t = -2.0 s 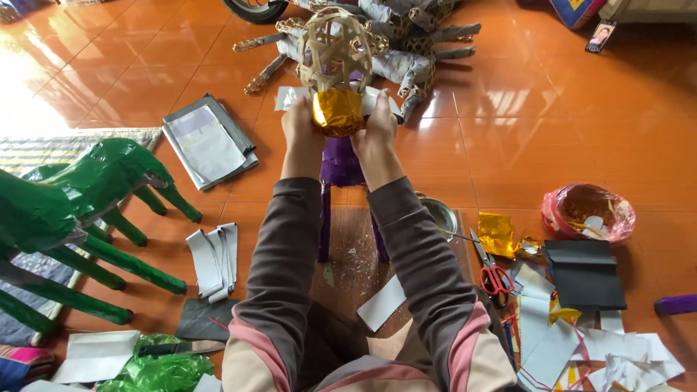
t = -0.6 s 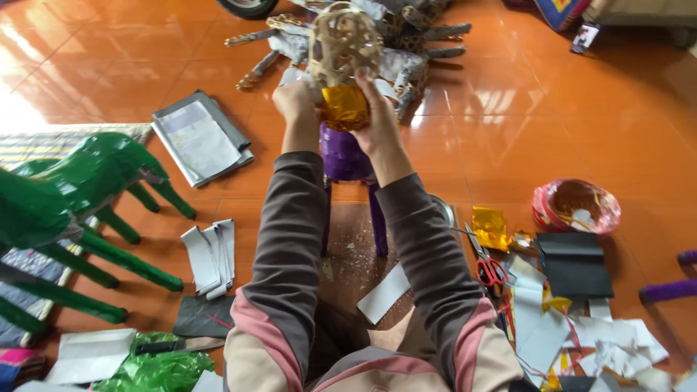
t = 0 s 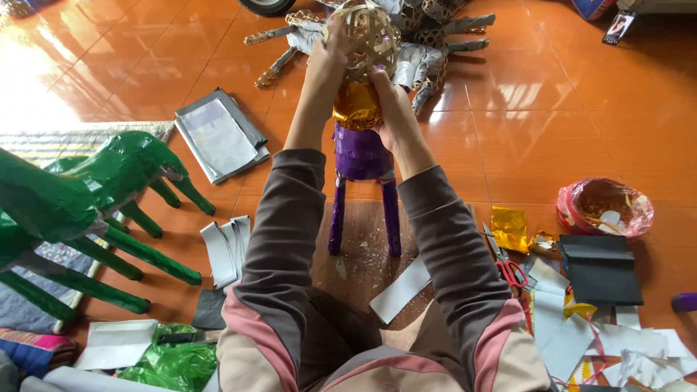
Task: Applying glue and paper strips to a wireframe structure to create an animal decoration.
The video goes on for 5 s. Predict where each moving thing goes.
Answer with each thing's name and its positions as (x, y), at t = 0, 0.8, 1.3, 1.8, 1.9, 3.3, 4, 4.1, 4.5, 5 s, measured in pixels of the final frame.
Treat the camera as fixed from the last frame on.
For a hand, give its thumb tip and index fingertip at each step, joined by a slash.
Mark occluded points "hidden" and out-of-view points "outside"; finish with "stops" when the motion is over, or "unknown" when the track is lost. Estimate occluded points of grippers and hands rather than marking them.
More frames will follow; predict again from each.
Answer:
purple animal figure with woven bamboo head: (360, 123) (363, 127) (365, 128) (370, 135) (368, 136) (390, 123) stops
white-backed purple paper strip: (401, 290) (401, 290) (401, 290) (401, 290) (401, 290) (401, 290) (436, 265) (435, 262) (398, 257) (367, 253)
thin glue stick: hidden hidden hidden hidden hidden (475, 240) (443, 253) (444, 252) (458, 250) (404, 286)
left hand: (334, 28)/(340, 36) (365, 54)/(310, 34) (340, 51)/(311, 28) (328, 65)/(308, 36) (324, 61)/(309, 39) (407, 331)/(389, 313) (394, 311)/(396, 309) (394, 309)/(397, 304) (370, 299)/(371, 300) (375, 306)/(374, 307)
right hand: (375, 67)/(358, 75) (375, 56)/(394, 48) (404, 45)/(414, 8) (388, 49)/(419, 11) (385, 42)/(414, 11) (460, 251)/(466, 243) (451, 271)/(443, 272) (450, 271)/(440, 272) (458, 279)/(456, 276) (419, 302)/(415, 292)

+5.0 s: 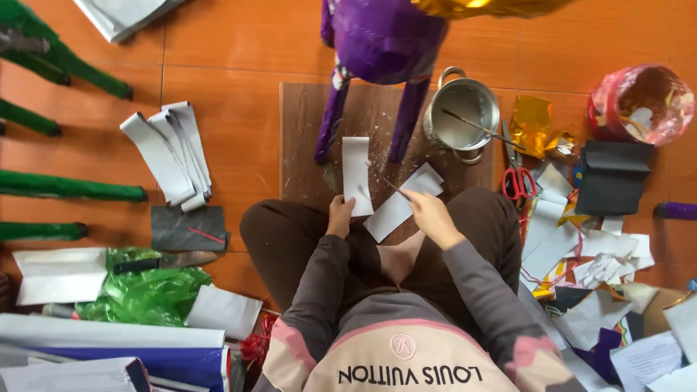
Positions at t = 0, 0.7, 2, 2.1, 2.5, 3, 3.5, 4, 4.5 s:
thin glue stick: (392, 185) (355, 153) (376, 156) (381, 143) (385, 229) (466, 162) (440, 131) (397, 226) (440, 188)
left hand: (354, 196)/(352, 194) (354, 201)/(353, 197) (353, 201)/(355, 198) (354, 200)/(358, 197) (348, 186)/(360, 183) (341, 160)/(348, 151) (338, 170)/(345, 160) (342, 175)/(348, 160) (337, 175)/(344, 161)
right hand: (410, 205)/(404, 192) (381, 178)/(366, 163) (398, 184)/(389, 166) (395, 176)/(389, 161) (408, 246)/(399, 235) (465, 182)/(465, 174) (439, 159)/(430, 154) (420, 244)/(407, 229) (445, 219)/(444, 201)

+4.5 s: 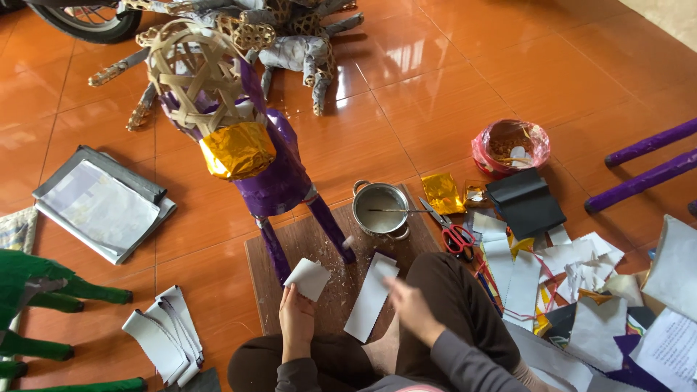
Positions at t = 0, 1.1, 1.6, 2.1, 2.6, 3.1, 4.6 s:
purple animal figure with woven bamboo head: (255, 155) (255, 155) (230, 139) (230, 145) (234, 149) (228, 150) (225, 153)
white-backed purple paper strip: (308, 279) (271, 215) (265, 118) (261, 111) (258, 97) (236, 93) (199, 112)
thin glue stick: (368, 265) (386, 231) (386, 231) hidden hidden hidden hidden
left hand: (292, 285)/(297, 273) (255, 239)/(265, 212) (186, 137)/(205, 121) (173, 127)/(198, 114) (219, 120)/(193, 102) (222, 121)/(137, 85) (180, 111)/(131, 91)
right hand: (392, 291)/(384, 277) (297, 189)/(266, 180) (270, 112)/(244, 97) (260, 105)/(224, 105) (254, 105)/(255, 84) (231, 108)/(234, 87) (188, 97)/(190, 34)

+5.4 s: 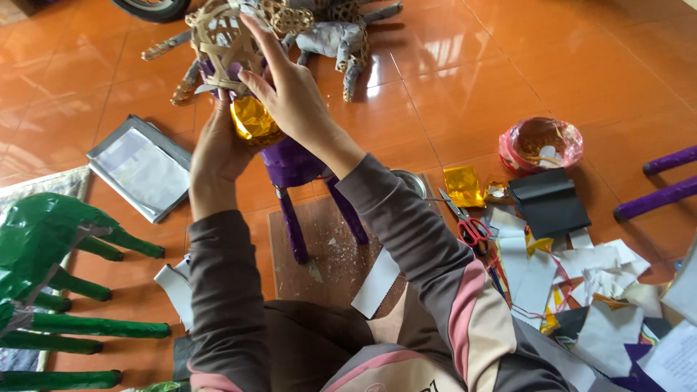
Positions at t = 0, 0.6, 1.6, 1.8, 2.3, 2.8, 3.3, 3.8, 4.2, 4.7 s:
purple animal figure with woven bamboo head: (270, 125) (273, 127) (273, 129) (271, 131) (271, 131) (271, 132) (271, 134) (271, 134) (273, 132) (270, 148)
white-backed purple paper strip: (223, 82) (231, 77) (272, 90) (270, 93) (268, 97) (266, 99) (266, 102) (267, 105) (282, 103) (285, 120)
left hand: (219, 88)/(253, 79) (228, 93)/(226, 69) (226, 67)/(201, 61) (227, 71)/(208, 63) (222, 74)/(202, 64) (221, 75)/(206, 65) (220, 75)/(201, 67) (222, 80)/(172, 70) (183, 88)/(189, 66) (181, 77)/(160, 43)
right hand: (240, 75)/(250, 15) (236, 76)/(244, 17) (276, 69)/(270, 58) (262, 73)/(254, 55) (257, 70)/(254, 63) (253, 64)/(258, 56) (252, 75)/(253, 60) (251, 55)/(254, 52) outside (240, 39)/outside

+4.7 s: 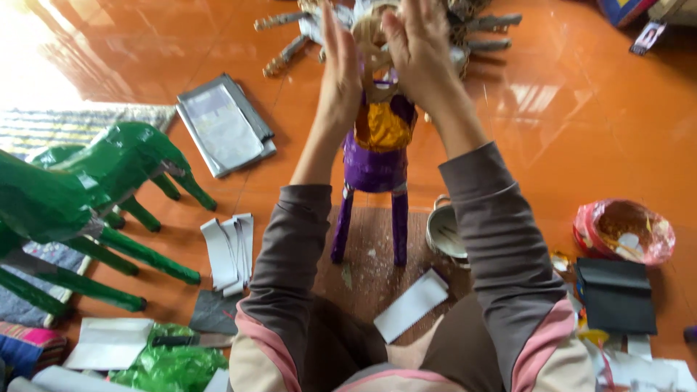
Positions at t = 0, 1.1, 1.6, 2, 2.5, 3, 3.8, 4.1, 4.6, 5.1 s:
purple animal figure with woven bamboo head: (379, 128) (388, 135) (396, 133) (407, 119) (314, 155) (340, 172) (347, 176) (346, 178) (345, 170) (354, 193)
left hand: (336, 38)/(319, 2) (308, 286)/(309, 282) (309, 287)/(310, 284) (307, 284)/(309, 281) (292, 259)/(286, 242) (363, 269)/(354, 259) (368, 276)/(358, 282) (370, 274)/(359, 274) (376, 308)/(366, 296) (314, 257)/(311, 251)
right hand: (394, 18)/outside (347, 183)/(362, 177) (358, 181)/(365, 180) (363, 178)/(367, 175) (392, 197)/(385, 199) (402, 155)/(407, 124) (392, 156)/(390, 133) (402, 179)/(412, 161) (387, 313)/(389, 322) (402, 285)/(400, 276)

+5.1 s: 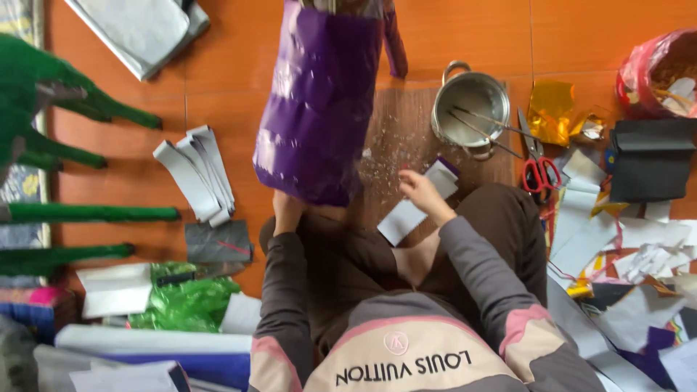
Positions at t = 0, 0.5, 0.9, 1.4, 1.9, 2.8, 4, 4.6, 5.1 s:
purple animal figure with woven bamboo head: (325, 87) (353, 105) (352, 92) (346, 91) (314, 77) stops
white-backed purple paper strip: (414, 207) (414, 207) (414, 207) (414, 207) (414, 207) (417, 196) (387, 182) stops
thin glue stick: (485, 133) (485, 133) (485, 133) (485, 133) (469, 132) (444, 131) (398, 166) (407, 164) (421, 190)
left hand: (297, 181)/(292, 174) (310, 82)/(304, 73) (311, 88)/(306, 79) (322, 198)/(317, 191) (397, 226)/(379, 207) (384, 205)/(383, 197) (391, 211)/(390, 203) stops
right hand: (401, 185)/(398, 173) (401, 90)/(420, 67) (391, 103)/(416, 82) (412, 239)/(412, 235) (437, 194)/(427, 177) (446, 157)/(449, 142) (425, 194)/(412, 180) (429, 194)/(419, 177) (431, 200)/(424, 188)

